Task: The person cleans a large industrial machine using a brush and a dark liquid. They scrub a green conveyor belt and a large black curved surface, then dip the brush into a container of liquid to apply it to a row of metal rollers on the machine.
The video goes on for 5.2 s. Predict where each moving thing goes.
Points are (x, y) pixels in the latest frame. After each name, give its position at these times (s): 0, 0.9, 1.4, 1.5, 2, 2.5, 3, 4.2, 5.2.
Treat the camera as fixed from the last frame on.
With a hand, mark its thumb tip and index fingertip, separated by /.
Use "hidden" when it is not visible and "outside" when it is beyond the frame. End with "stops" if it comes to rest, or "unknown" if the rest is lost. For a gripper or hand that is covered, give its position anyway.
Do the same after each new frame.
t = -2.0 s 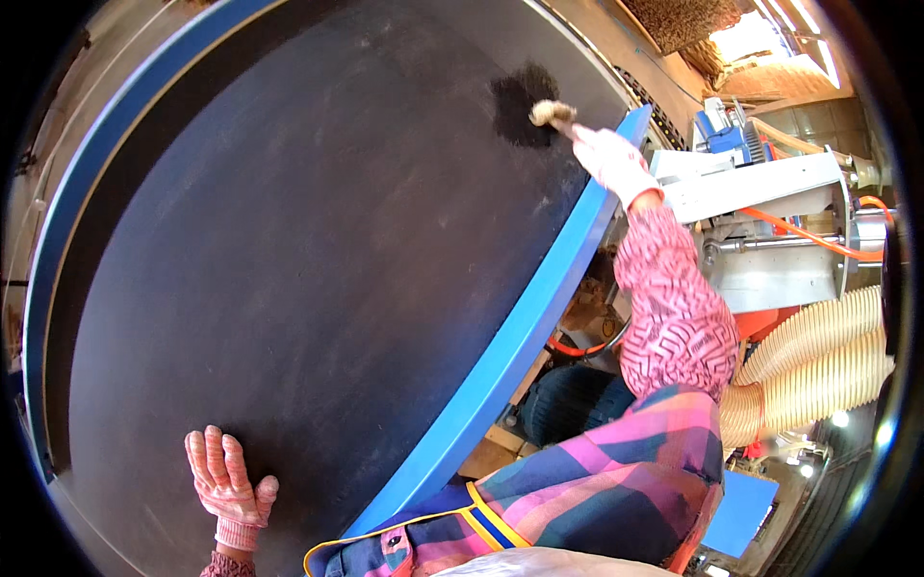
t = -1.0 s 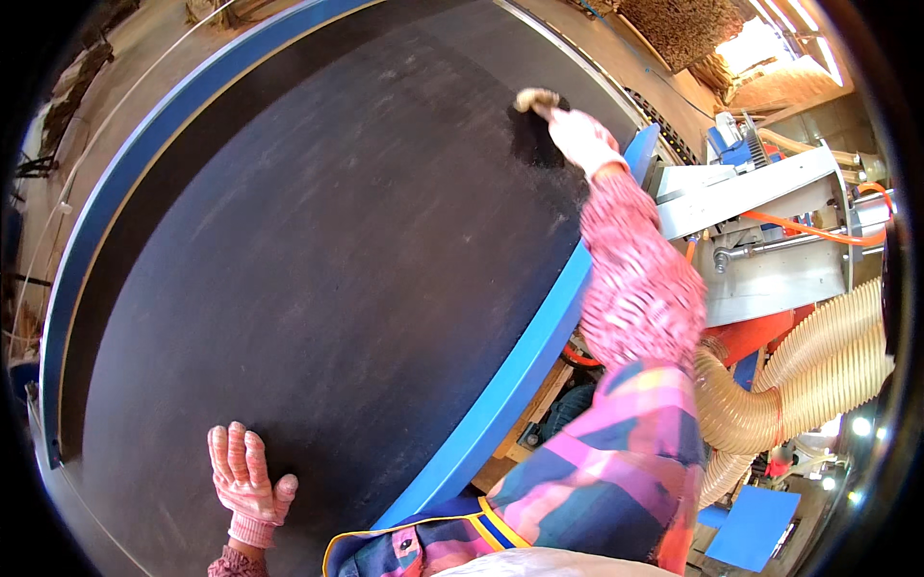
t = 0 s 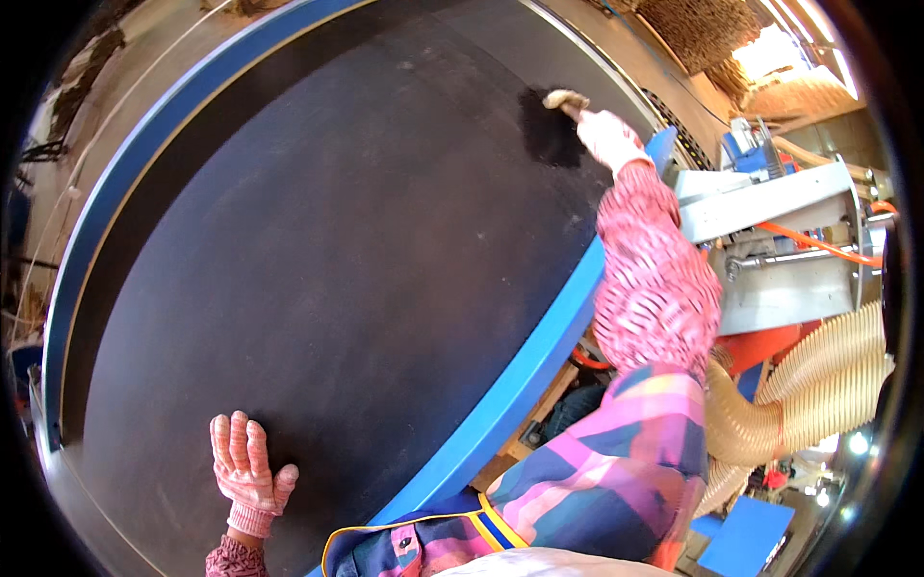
wooden-handled brush with pale bristles: (572, 108) (543, 110) (525, 121) (542, 147) (506, 164) (150, 520) outside outside outside
left hand: (291, 466)/(253, 420) (282, 467)/(244, 420) (280, 463)/(242, 419) (283, 468)/(243, 425) (295, 451)/(257, 402) outside outside outside outside
right hand: (586, 129)/(588, 123) (554, 133)/(549, 115) (547, 141)/(539, 131) (552, 158)/(540, 142) (540, 176)/(527, 171) (205, 562)/(188, 513) outside outside outside

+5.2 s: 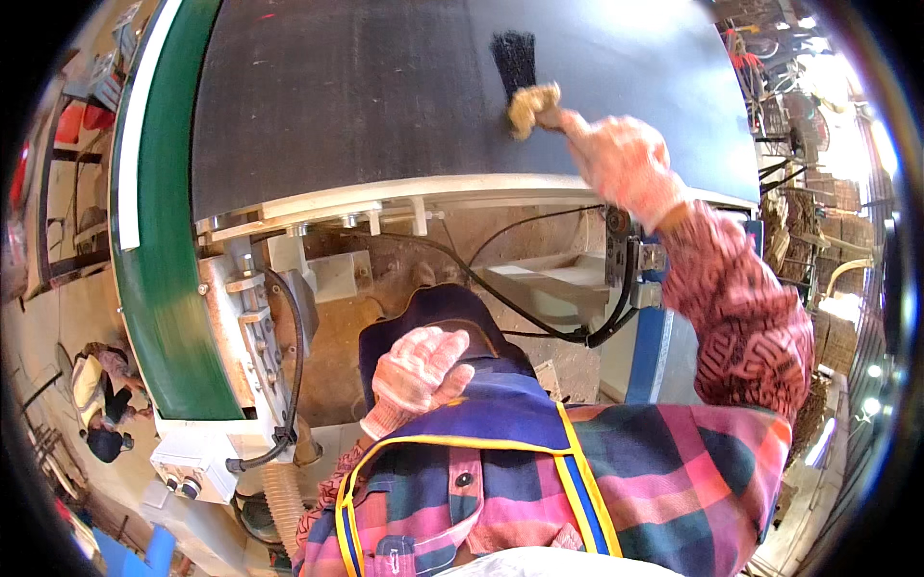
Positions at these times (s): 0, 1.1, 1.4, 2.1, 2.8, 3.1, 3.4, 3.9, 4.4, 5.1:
wooden-handled brush with pale bristles: (550, 115) (468, 2) (360, 86) outside outside outside (366, 31) (260, 44) (286, 86) outside
left hand: (466, 370)/(462, 338) (443, 398)/(430, 361) (408, 401)/(395, 368) (352, 272)/(303, 244) (327, 256)/(266, 234) (337, 254)/(278, 227) (334, 275)/(266, 247) (355, 366)/(284, 348) (347, 391)/(287, 379) (353, 347)/(293, 324)
right hand: (576, 131)/(569, 113) (496, 30)/(495, 15) (390, 119)/(381, 87) outside outside outside (397, 35)/(380, 17) (289, 59)/(282, 39) (306, 89)/(297, 77) (278, 4)/(289, 0)

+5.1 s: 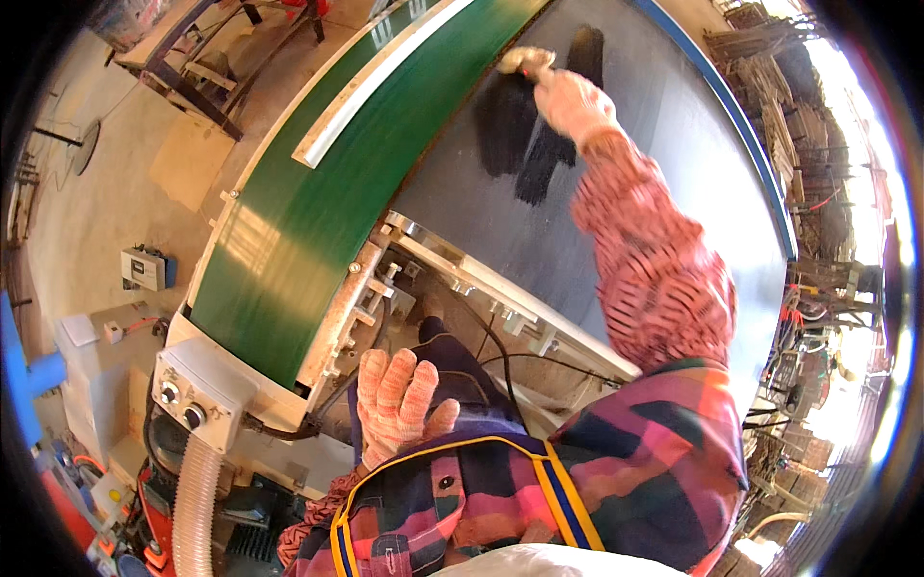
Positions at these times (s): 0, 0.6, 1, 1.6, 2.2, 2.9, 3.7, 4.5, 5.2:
wooden-handled brush with pale bristles: (534, 69) (470, 151) (554, 286) (484, 389) (292, 419) (79, 243) (136, 85) outside outside
left hand: (453, 405)/(435, 368) (435, 436)/(417, 408) (430, 489)/(435, 474) (444, 532)/(431, 534) (209, 499)/(176, 494) (135, 414)/(115, 396) (81, 171)/(81, 148) outside outside
right hand: (547, 91)/(549, 90) (504, 186)/(494, 166) (561, 332)/(550, 291) (486, 428)/(497, 377) (310, 462)/(312, 419) (142, 344)/(132, 238) (137, 107)/(150, 74) outside outside

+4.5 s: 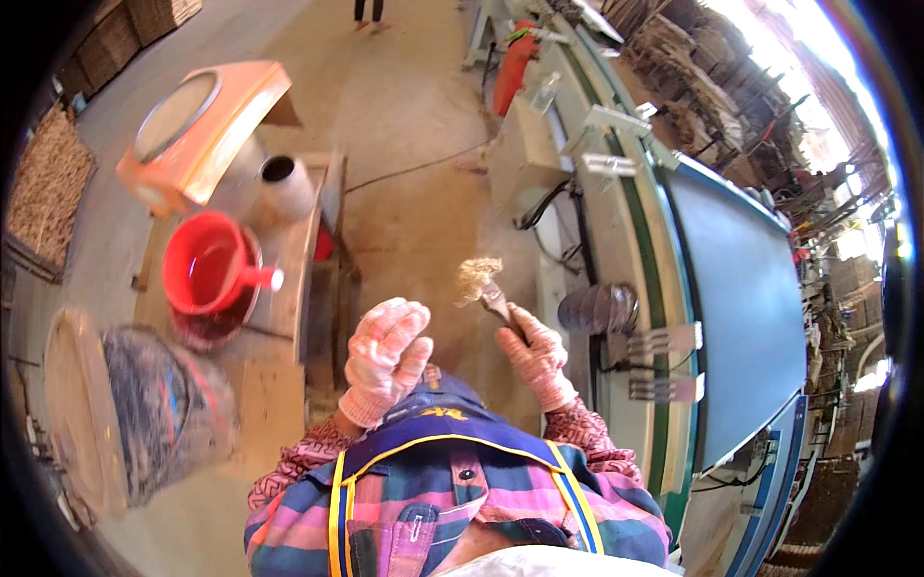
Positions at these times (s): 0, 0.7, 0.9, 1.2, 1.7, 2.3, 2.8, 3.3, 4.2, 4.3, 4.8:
wooden-handled brush with pale bristles: (492, 299) (371, 131) (332, 124) (289, 155) (280, 170) (281, 168) (281, 172) (282, 168) (293, 162) stops
left hand: (429, 345)/(428, 320) (395, 214)/(387, 194) (377, 202)/(363, 183) (336, 216)/(319, 198) (320, 216)/(300, 201) (328, 206)/(308, 192) (327, 202)/(307, 188) (322, 208)/(301, 193) (309, 193)/(256, 195) stops
right hand: (499, 336)/(510, 307) (407, 149)/(390, 133) (371, 136)/(358, 123) (326, 153)/(309, 141) (290, 162)/(285, 161) (292, 161)/(280, 163) (286, 160)/(279, 160) (301, 134)/(302, 145) (319, 136)/(320, 147) stops

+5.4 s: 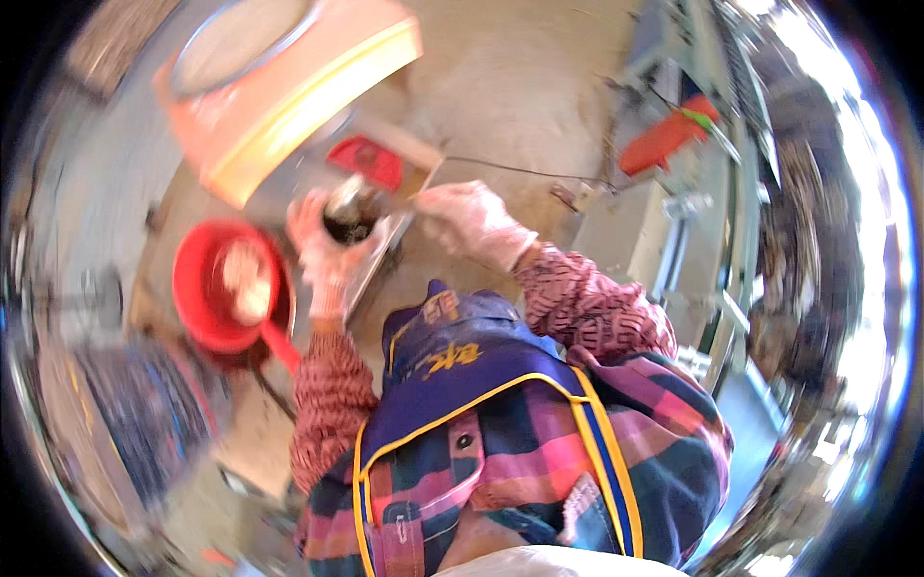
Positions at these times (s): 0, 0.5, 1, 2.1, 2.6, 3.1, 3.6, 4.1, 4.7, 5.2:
wooden-handled brush with pale bristles: (378, 203) (402, 188) (537, 86) (654, 58) (652, 60) (647, 61) (726, 161) (728, 177) (727, 179) (733, 182)
cylindrical metal cup: (351, 224) (364, 215) (492, 106) (636, 50) (637, 51) (635, 49) (636, 39) (641, 40) (642, 37) hidden
left hand: (376, 232)/(330, 195) (384, 235)/(340, 176) (504, 132)/(480, 68) (630, 63)/(646, 40) (630, 64)/(649, 41) (628, 63)/(649, 40) (630, 50)/(645, 30) stops
right hand: (426, 199)/(420, 206) (449, 185)/(437, 200) (575, 105)/(557, 109) (671, 72)/(664, 74) (662, 74)/(656, 77) (648, 71)/(645, 75) (722, 169)/(730, 174) (724, 180)/(732, 184) (727, 183)/(734, 195) (731, 187)/(736, 189)

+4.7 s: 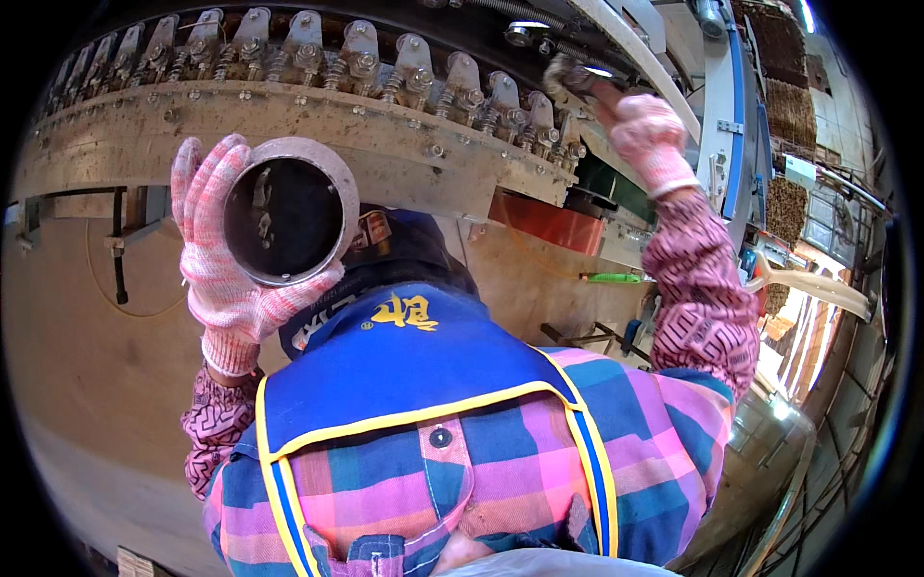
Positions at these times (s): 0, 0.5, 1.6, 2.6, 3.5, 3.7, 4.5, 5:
wooden-handled brush with pale bristles: (586, 81) (608, 94) (581, 79) (586, 70) (559, 66) (598, 84) (625, 108) (579, 82)
cylindrical metal cup: (290, 212) hidden (294, 202) (271, 202) (289, 195) (291, 198) (288, 198) (297, 197)
right hand: (606, 108)/(617, 103) (621, 119)/(621, 102) (599, 105)/(603, 98) (605, 109)/(602, 107) (589, 94)/(593, 81) (615, 102)/(612, 85) (649, 138)/(650, 116) (582, 102)/(589, 92)

